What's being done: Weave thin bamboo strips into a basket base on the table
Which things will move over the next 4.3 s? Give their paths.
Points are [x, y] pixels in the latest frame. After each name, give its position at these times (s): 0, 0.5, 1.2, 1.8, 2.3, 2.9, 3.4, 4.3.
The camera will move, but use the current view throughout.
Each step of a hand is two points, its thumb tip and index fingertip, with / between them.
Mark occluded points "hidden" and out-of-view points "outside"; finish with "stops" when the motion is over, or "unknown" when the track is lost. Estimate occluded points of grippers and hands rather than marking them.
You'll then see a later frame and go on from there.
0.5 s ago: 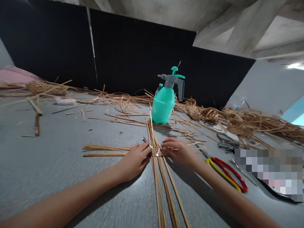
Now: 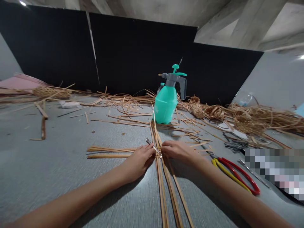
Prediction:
left hand: [154, 157]/[158, 156] [154, 158]/[159, 155] [157, 166]/[162, 172] [155, 168]/[158, 172] [157, 163]/[158, 166] [159, 157]/[161, 158] stops
right hand: [164, 152]/[161, 153] [166, 152]/[161, 154] [162, 170]/[160, 173] [160, 172]/[162, 173] [162, 161]/[158, 165] [164, 155]/[162, 155] [163, 158]/[162, 159] [165, 157]/[161, 162]

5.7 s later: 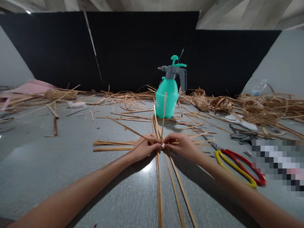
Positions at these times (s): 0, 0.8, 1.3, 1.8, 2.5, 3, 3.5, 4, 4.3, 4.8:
small silver metal clip: [163, 145] [163, 145] [163, 145] [163, 145] [163, 145] [163, 145] [163, 145] [165, 138] stops
right hand: [165, 146]/[163, 148] [163, 155]/[166, 157] [166, 148]/[165, 148] [163, 147]/[160, 147] [167, 147]/[164, 148] [167, 147]/[165, 150] [171, 135]/[171, 138] [168, 135]/[170, 135] [168, 134]/[172, 132] [172, 144]/[169, 147]

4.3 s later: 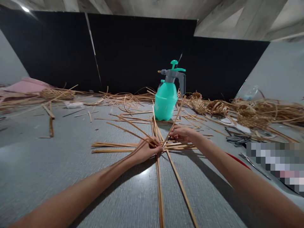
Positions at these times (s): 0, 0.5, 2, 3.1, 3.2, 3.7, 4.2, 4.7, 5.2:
right hand: [167, 136]/[171, 134] [172, 146]/[169, 149] [166, 146]/[165, 148] [162, 146]/[162, 143] [162, 146]/[162, 147] [162, 146]/[163, 148] [161, 147]/[164, 148] [163, 147]/[162, 149] [167, 147]/[166, 149]

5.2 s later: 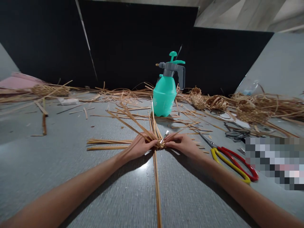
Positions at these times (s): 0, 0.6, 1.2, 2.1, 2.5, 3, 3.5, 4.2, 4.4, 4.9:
left hand: [158, 141]/[159, 147] [158, 142]/[159, 147] [159, 142]/[158, 148] [154, 154]/[156, 158] [157, 144]/[156, 145] [159, 145]/[156, 145] [158, 144]/[155, 144] [159, 140]/[160, 143] [158, 141]/[159, 139] [159, 144]/[160, 144]
right hand: [165, 144]/[164, 146] [167, 146]/[164, 154] [161, 145]/[157, 147] [157, 147]/[157, 151] [157, 146]/[155, 150] [158, 145]/[157, 148] [159, 144]/[159, 147] [158, 147]/[157, 149] [160, 147]/[158, 150] [161, 140]/[161, 142]

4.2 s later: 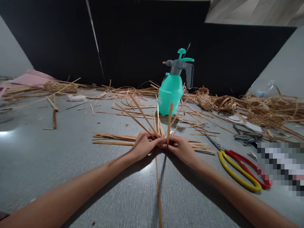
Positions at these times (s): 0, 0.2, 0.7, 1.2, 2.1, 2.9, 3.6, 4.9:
left hand: [164, 140]/[165, 142] [163, 140]/[164, 138] [164, 143]/[165, 143] [165, 141]/[165, 142] [162, 141]/[163, 142] [162, 140]/[164, 141] [156, 151]/[153, 152] [156, 144]/[153, 140]
right hand: [163, 146]/[161, 148] [165, 146]/[163, 149] [166, 139]/[166, 141] [162, 142]/[161, 141] [169, 140]/[172, 145] [164, 145]/[159, 141] [160, 146]/[159, 146] [160, 146]/[161, 146]

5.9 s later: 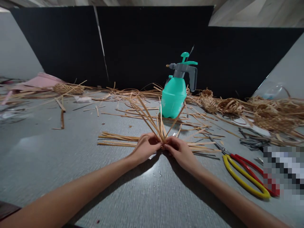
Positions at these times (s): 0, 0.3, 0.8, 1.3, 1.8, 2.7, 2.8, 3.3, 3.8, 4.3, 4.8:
small silver metal clip: [174, 135] [174, 135] [174, 135] [174, 135] [174, 135] [174, 135] [174, 135] [174, 135] [174, 135] [170, 137] [167, 140]
left hand: [162, 144]/[163, 144] [163, 145]/[163, 143] [166, 142]/[163, 144] [168, 150]/[165, 154] [168, 144]/[166, 142] [165, 139]/[159, 142] [165, 140]/[160, 142] [167, 141]/[169, 146] [165, 139]/[162, 141] [164, 139]/[163, 141] [164, 138]/[165, 142]
right hand: [164, 145]/[163, 147] [164, 144]/[164, 146] [164, 144]/[164, 146] [167, 140]/[169, 144] [162, 144]/[164, 149] [171, 144]/[170, 148] [170, 144]/[170, 148] [164, 142]/[166, 146] [172, 145]/[166, 148] [171, 143]/[168, 145] [167, 148]/[159, 145]

